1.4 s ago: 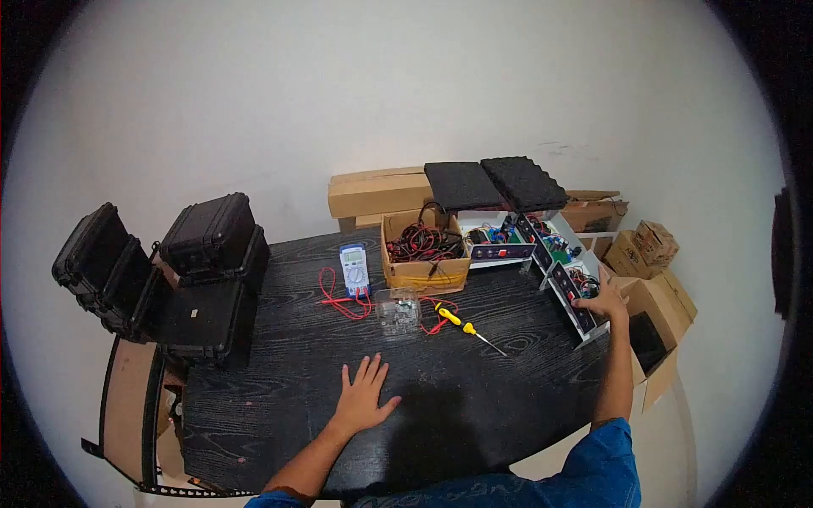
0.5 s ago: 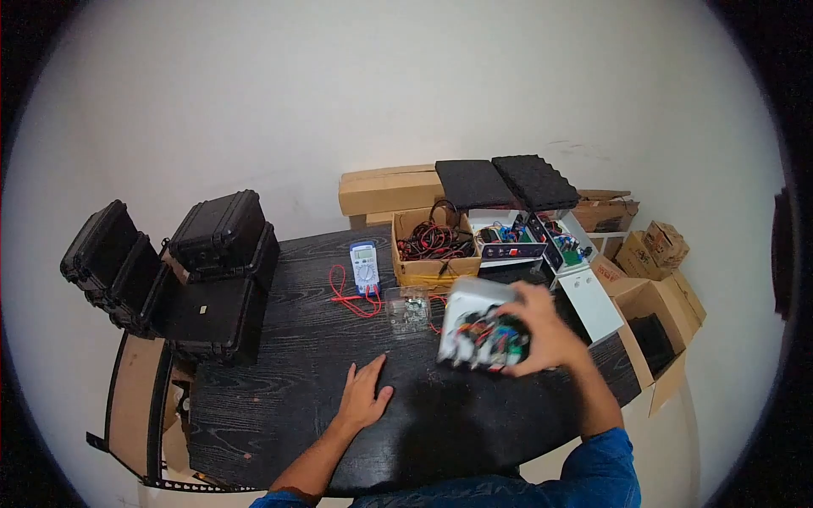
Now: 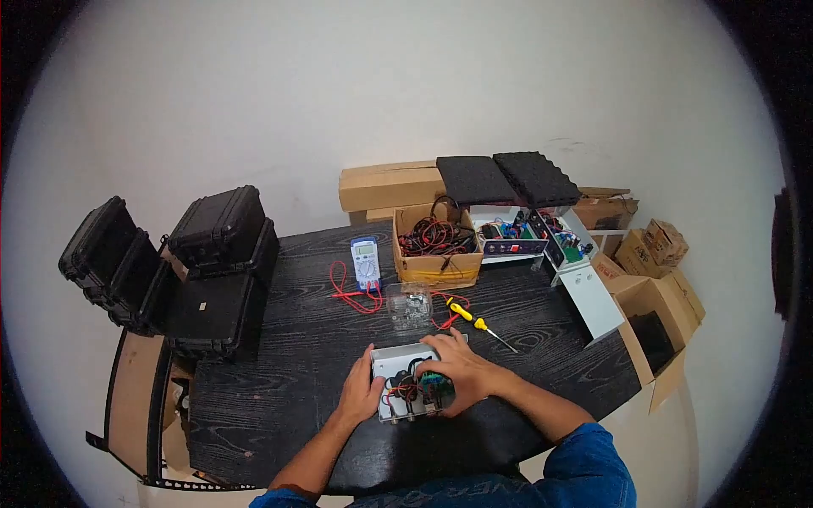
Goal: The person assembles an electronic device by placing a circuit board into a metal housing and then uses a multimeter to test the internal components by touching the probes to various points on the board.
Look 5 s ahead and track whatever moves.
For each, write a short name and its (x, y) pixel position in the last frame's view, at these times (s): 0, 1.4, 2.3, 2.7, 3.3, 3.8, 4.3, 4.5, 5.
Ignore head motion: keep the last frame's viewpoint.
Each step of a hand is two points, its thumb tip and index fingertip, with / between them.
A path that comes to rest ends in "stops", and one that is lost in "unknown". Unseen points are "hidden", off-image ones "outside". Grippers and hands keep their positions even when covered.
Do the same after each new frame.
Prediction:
left hand: (381, 377)/(369, 345) (365, 330)/(390, 333) (374, 326)/(386, 324) stops
right hand: (445, 412)/(420, 374) (410, 302)/(414, 300) (381, 328)/(381, 322) (407, 301)/(406, 298) (407, 301)/(410, 300) (399, 312)/(399, 310) stops

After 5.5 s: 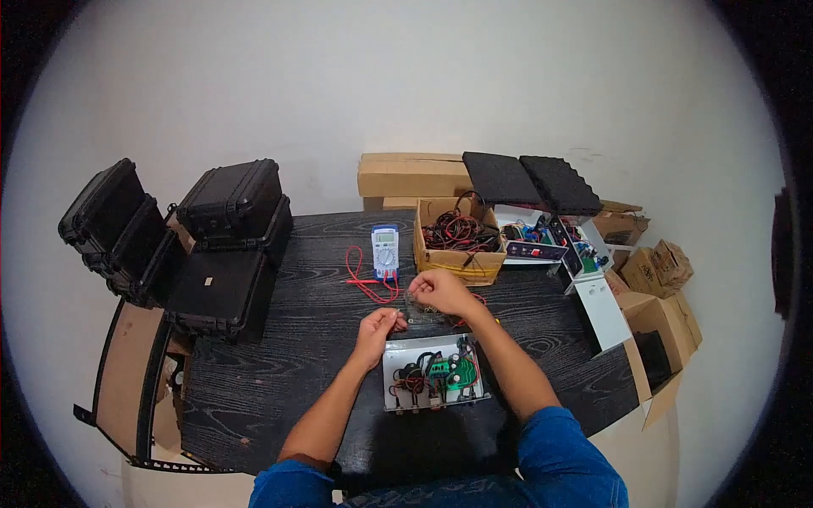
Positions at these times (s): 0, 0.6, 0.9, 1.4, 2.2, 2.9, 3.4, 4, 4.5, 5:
left hand: (393, 313)/(401, 315) (422, 325)/(422, 320) (425, 328)/(423, 322) (425, 336)/(424, 328) (427, 338)/(425, 333) (417, 347)/(418, 339) (409, 364)/(409, 356) (402, 387)/(403, 362) (402, 389)/(401, 367) (404, 395)/(402, 371)
right hand: (415, 298)/(413, 293) (431, 321)/(428, 315) (434, 319)/(429, 314) (437, 324)/(431, 322) (435, 333)/(430, 326) (425, 339)/(423, 338) (425, 338)/(424, 333) (430, 371)/(416, 361) stops

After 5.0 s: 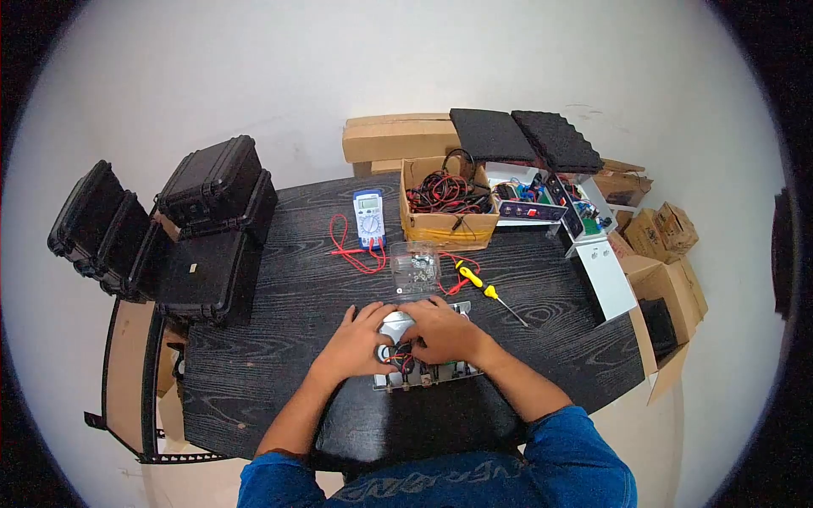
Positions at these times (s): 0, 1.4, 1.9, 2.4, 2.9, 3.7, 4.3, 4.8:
open metal housing with green circuit board: (427, 348) (416, 356) (406, 370) (390, 357) (405, 338) (415, 303) (401, 300) (398, 300)
left hand: (392, 372)/(390, 346) (376, 359)/(379, 341) (360, 415)/(365, 395) (399, 413)/(405, 395) (439, 377)/(427, 367) (426, 368)/(420, 335) (420, 359)/(410, 329) (419, 356)/(403, 329)
right hand: (417, 351)/(407, 341) (436, 374)/(427, 359) (435, 379)/(430, 332) (385, 350)/(375, 310) (394, 316)/(385, 295) (452, 302)/(452, 304) (430, 326)/(434, 324) (426, 326)/(434, 322)

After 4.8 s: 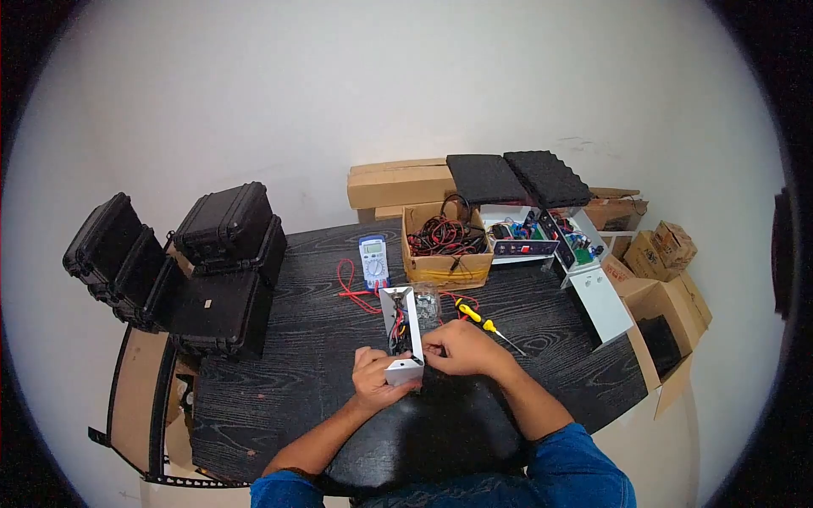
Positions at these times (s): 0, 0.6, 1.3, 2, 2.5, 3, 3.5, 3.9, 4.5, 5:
left hand: (421, 384)/(407, 359) (409, 365)/(414, 343) stops
right hand: (428, 356)/(434, 352) (423, 357)/(430, 352) (420, 294)/(422, 293) (420, 294)/(423, 295) (420, 299)/(421, 298) (419, 352)/(425, 344) (420, 357)/(425, 344) (421, 356)/(426, 340) (420, 356)/(425, 342) (420, 356)/(417, 349)

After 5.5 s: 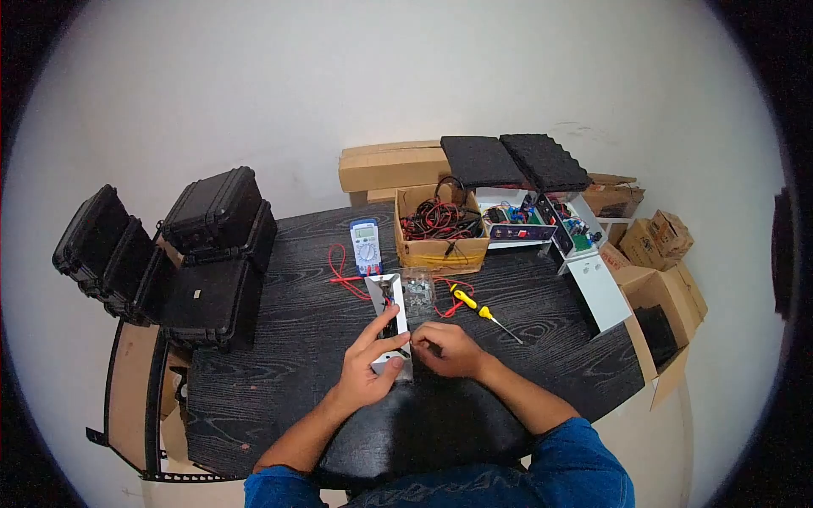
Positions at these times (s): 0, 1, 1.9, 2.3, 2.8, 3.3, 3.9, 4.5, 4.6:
open metal housing with green circuit board: (390, 326) (390, 326) (390, 326) (401, 324) (423, 324) (411, 359) stops
left hand: (402, 357)/(408, 334) (402, 357)/(408, 334) (402, 358)/(407, 334) (403, 361)/(421, 335) (415, 379)/(393, 287) (411, 398)/(419, 317) (410, 396)/(419, 324) stops
right hand: (415, 351)/(417, 345) (419, 356)/(416, 344) (417, 347)/(416, 338) (422, 335)/(420, 325) (448, 308)/(443, 285) (466, 285)/(459, 283) (419, 277)/(419, 276) (410, 280)/(414, 280) (413, 291)/(415, 289)

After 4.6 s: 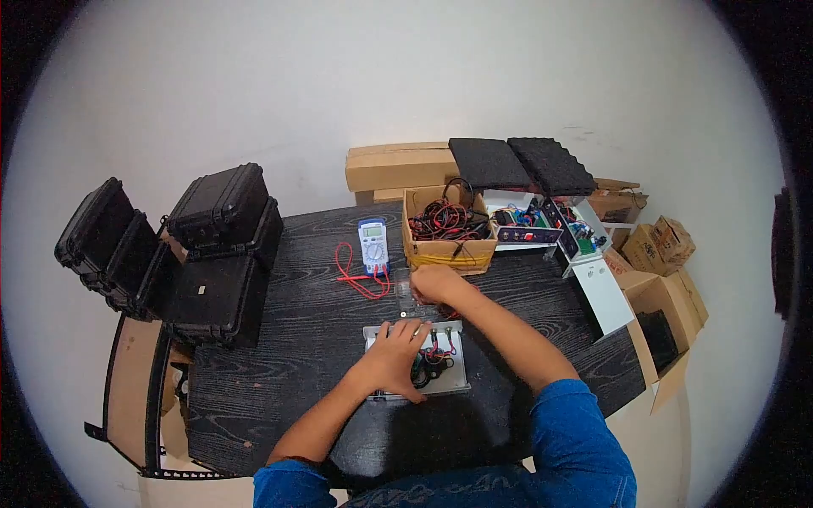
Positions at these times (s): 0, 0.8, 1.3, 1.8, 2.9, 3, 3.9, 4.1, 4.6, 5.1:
left hand: (418, 396)/(426, 323) (417, 398)/(427, 323) (417, 397)/(426, 324) (400, 307)/(410, 315) (407, 316)/(408, 321) (406, 316)/(409, 321) (408, 316)/(409, 323) (408, 316)/(409, 321) (415, 321)/(416, 318) (412, 322)/(412, 319)
right hand: (420, 292)/(422, 289) (421, 286)/(424, 285) (425, 295)/(424, 293) (404, 307)/(402, 301) (422, 283)/(424, 285) (420, 283)/(424, 285) (422, 292)/(423, 292) (421, 285)/(418, 282) (419, 316)/(413, 309) (419, 317)/(414, 312)

